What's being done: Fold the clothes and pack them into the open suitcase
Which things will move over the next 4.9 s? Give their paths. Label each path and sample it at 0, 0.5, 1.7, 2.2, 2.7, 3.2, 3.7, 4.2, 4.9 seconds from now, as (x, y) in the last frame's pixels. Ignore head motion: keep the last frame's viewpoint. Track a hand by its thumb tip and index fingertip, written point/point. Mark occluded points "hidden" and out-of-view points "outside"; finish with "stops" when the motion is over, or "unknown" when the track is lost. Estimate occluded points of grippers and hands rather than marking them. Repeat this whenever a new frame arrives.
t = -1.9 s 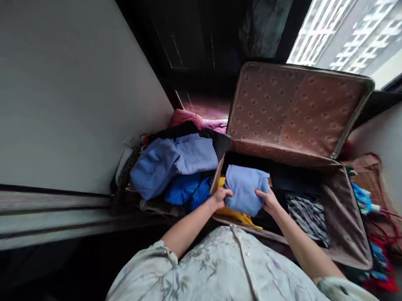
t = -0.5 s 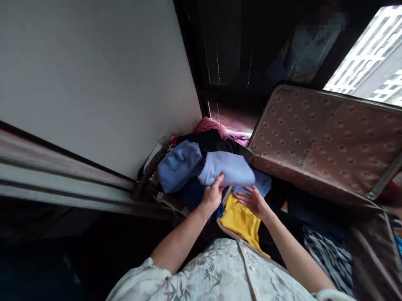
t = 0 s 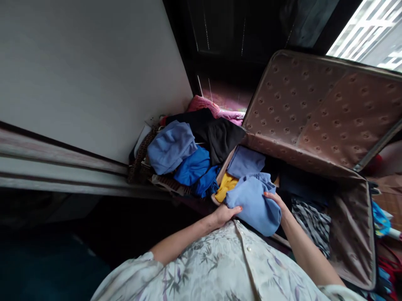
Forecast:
periwinkle garment with elastic waistband: (254, 203) hidden (237, 192) (255, 201) (293, 177) (257, 189) (259, 177) (259, 179) (255, 180)
left hand: (243, 209)/(239, 200) (208, 211)/(208, 207) (230, 188)/(234, 178) (247, 209)/(266, 182) (287, 177)/(285, 180) (251, 212)/(252, 213) (258, 168)/(257, 158) (252, 176)/(247, 168) (250, 176)/(247, 167)

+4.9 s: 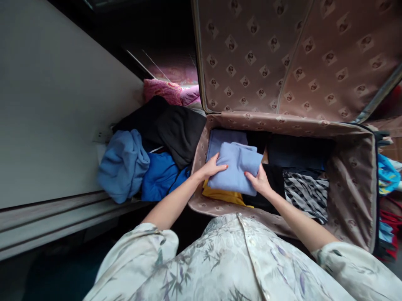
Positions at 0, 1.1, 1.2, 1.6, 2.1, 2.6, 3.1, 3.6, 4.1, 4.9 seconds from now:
periwinkle garment with elastic waistband: (236, 168) (216, 184) (215, 184) (214, 195) (213, 190) (217, 185) (218, 184) (216, 191) (193, 216) (193, 216)
light blue garment: (123, 165) (123, 165) (123, 165) (123, 165) (123, 165) (123, 165) (123, 165) (123, 165) (142, 172) (176, 185)
left hand: (227, 168)/(224, 155) (212, 194)/(219, 182) (213, 195)/(219, 180) (218, 191)/(223, 178) (215, 180)/(212, 169) (217, 188)/(222, 179) (217, 184)/(222, 175) (213, 193)/(215, 180) unknown
right hand: (244, 173)/(249, 163) (227, 189)/(223, 179) (226, 189)/(223, 179) (231, 192)/(220, 184) (229, 193)/(228, 184) (230, 195)/(232, 182) (235, 200)/(224, 191) (239, 197)/(225, 196) (223, 196)/(219, 188) (184, 176)/(179, 186)

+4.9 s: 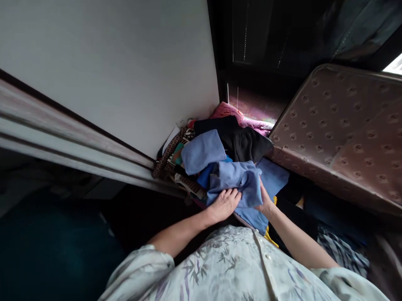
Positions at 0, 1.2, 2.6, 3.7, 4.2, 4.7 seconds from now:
light blue garment: (236, 183) (234, 186) (233, 188) (237, 196) (297, 208) (289, 193)
left hand: (236, 206)/(241, 198) (232, 188)/(236, 185) (216, 182)/(209, 175) (228, 193)/(220, 185) (298, 199)/(289, 193) (283, 179)/(276, 173)

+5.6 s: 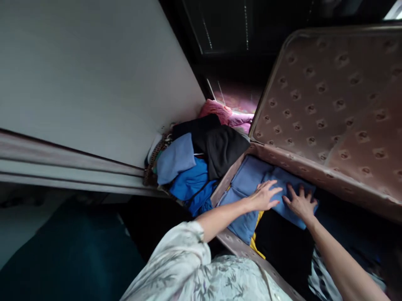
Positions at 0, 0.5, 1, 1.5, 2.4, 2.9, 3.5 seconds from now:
folded light blue garment: (176, 158) (177, 159) (180, 159) (187, 182) (188, 182) (190, 174) (200, 180)
left hand: (275, 201)/(280, 188) (156, 163)/(158, 169) unknown
right hand: (285, 194)/(289, 186) (199, 164)/(204, 159) (178, 158)/(184, 148) (190, 180)/(197, 170) (181, 193)/(195, 170) unknown

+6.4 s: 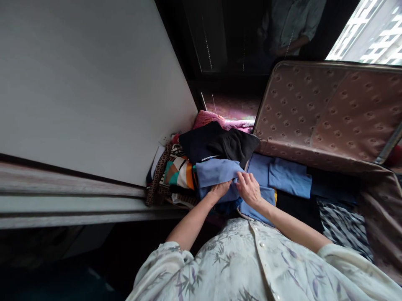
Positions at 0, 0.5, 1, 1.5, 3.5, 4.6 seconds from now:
left hand: (230, 180)/(233, 175) (228, 184)/(229, 185) unknown
right hand: (238, 182)/(236, 175) (229, 189)/(229, 192) (236, 194)/(229, 187) (233, 193)/(227, 187) (225, 199)/(221, 193) (233, 183)/(236, 175)

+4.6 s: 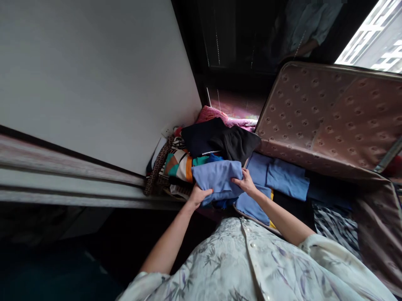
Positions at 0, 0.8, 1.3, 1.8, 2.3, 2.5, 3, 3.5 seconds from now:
folded light blue garment: (218, 180) (291, 192) (288, 214) stops
left hand: (214, 190)/(209, 180) (268, 178)/(269, 177) (280, 206)/(272, 196) (271, 224)/(286, 211) (268, 222)/(280, 214) (268, 220)/(280, 214) (245, 156)/(235, 151) (234, 145)/(225, 142)
right hand: (231, 179)/(235, 172) (308, 200)/(305, 195) unknown

